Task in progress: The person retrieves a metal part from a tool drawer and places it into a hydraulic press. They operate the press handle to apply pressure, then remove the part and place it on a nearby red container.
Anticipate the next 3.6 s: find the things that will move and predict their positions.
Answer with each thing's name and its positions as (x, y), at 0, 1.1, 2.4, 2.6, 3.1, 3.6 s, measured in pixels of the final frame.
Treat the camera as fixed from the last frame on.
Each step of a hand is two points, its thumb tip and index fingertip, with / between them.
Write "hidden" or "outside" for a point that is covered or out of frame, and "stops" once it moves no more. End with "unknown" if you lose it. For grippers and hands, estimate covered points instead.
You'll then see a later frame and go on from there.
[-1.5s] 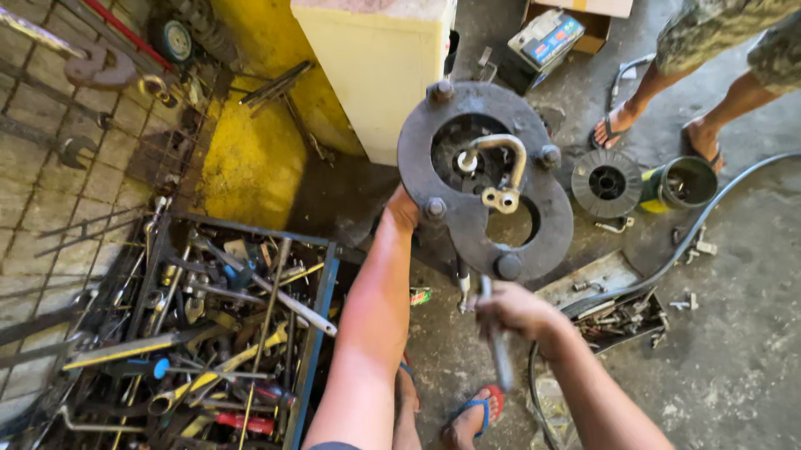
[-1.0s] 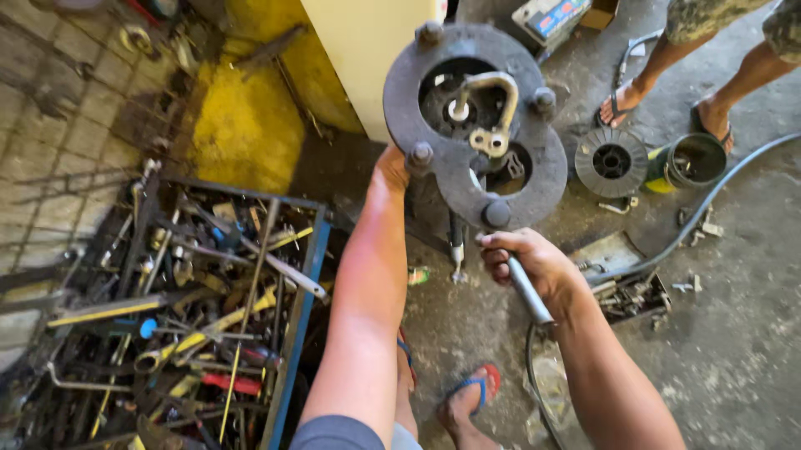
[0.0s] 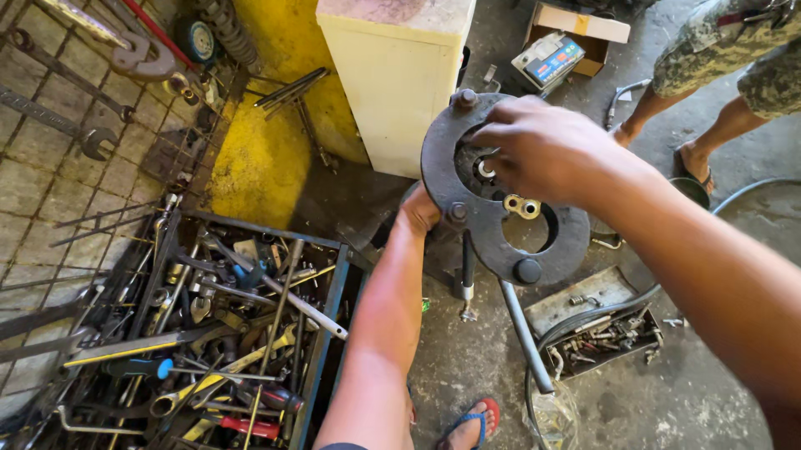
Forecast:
black hose with bent metal fitting: (521, 194) (538, 208) (534, 206) (533, 204) (534, 207) hidden
right hand: (499, 170)/(487, 147) (500, 188)/(494, 170) (496, 184)/(492, 168) (496, 184)/(493, 169) (497, 186)/(496, 171) (616, 194)/(610, 194)

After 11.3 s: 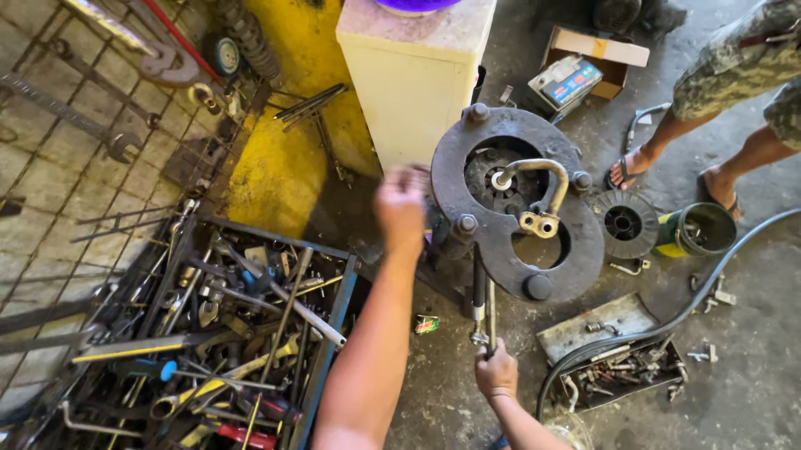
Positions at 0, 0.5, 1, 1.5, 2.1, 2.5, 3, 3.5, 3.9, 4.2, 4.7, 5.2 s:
steel pump handle bar: (491, 312) (478, 318) (510, 327) (519, 333) (496, 324) (521, 315) (500, 326) (510, 323) (518, 319) (519, 327) (496, 328) (523, 314)
black hose with bent metal fitting: (552, 170) (522, 165) (533, 169) (545, 180) (541, 160) (535, 177) (550, 184) (538, 177) (535, 180) (548, 199) (567, 189) (536, 183)
right hand: (482, 343)/(488, 340) (464, 340)/(469, 333) (494, 357)/(505, 368) (519, 352)/(522, 351) (490, 341)/(500, 337) (519, 342)/(522, 340) (495, 338)/(500, 337) (493, 339)/(507, 351) (513, 338)/(511, 346) (516, 342)/(518, 345) (482, 326)/(490, 330) (512, 327)/(509, 324)

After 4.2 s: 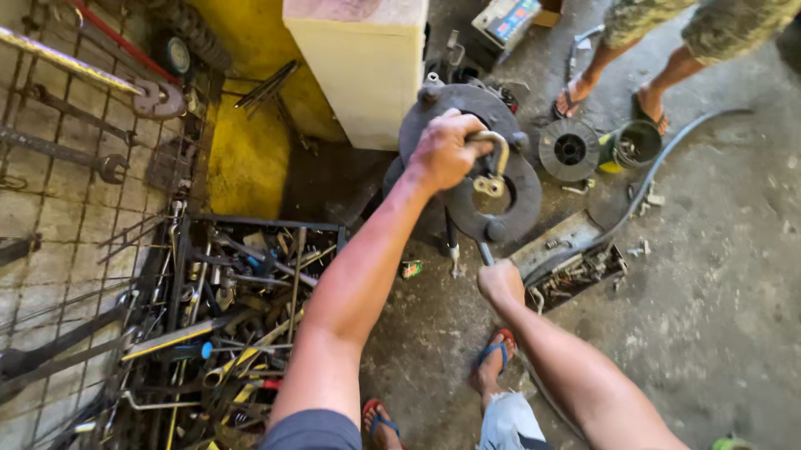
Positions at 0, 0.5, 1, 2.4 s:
steel pump handle bar: (488, 259) (470, 262) (490, 247) (488, 271)
right hand: (487, 271)/(489, 273) (459, 263)/(465, 265) (483, 260)/(479, 258) (486, 282)/(488, 287)

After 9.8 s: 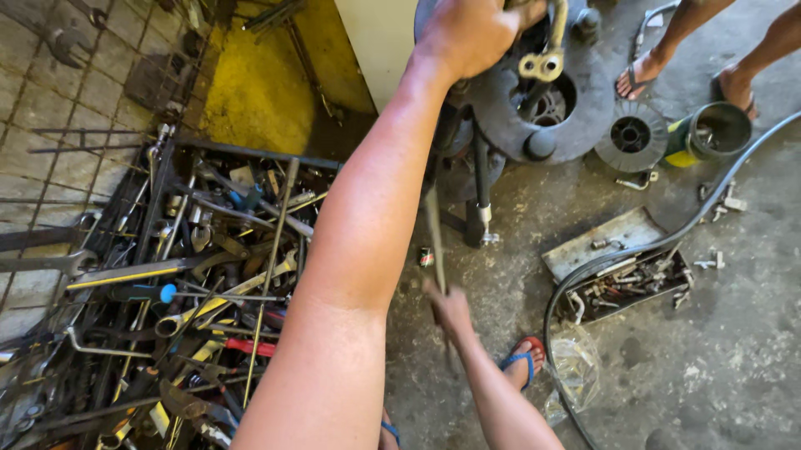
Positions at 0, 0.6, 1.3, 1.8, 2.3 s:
steel pump handle bar: (438, 269) (504, 245) (495, 259) (496, 251) (541, 219)
black hose with bent metal fitting: (557, 19) (543, 7) (536, 20) (528, 33) (525, 31)
left hand: (542, 11)/outside (532, 16)/(522, 10) (525, 35)/(523, 15) (526, 48)/(517, 42) (527, 34)/(518, 20)
right hand: (430, 283)/(434, 304) (499, 228)/(486, 219) (474, 251)/(468, 237) (481, 236)/(478, 223) (510, 219)/(504, 214)

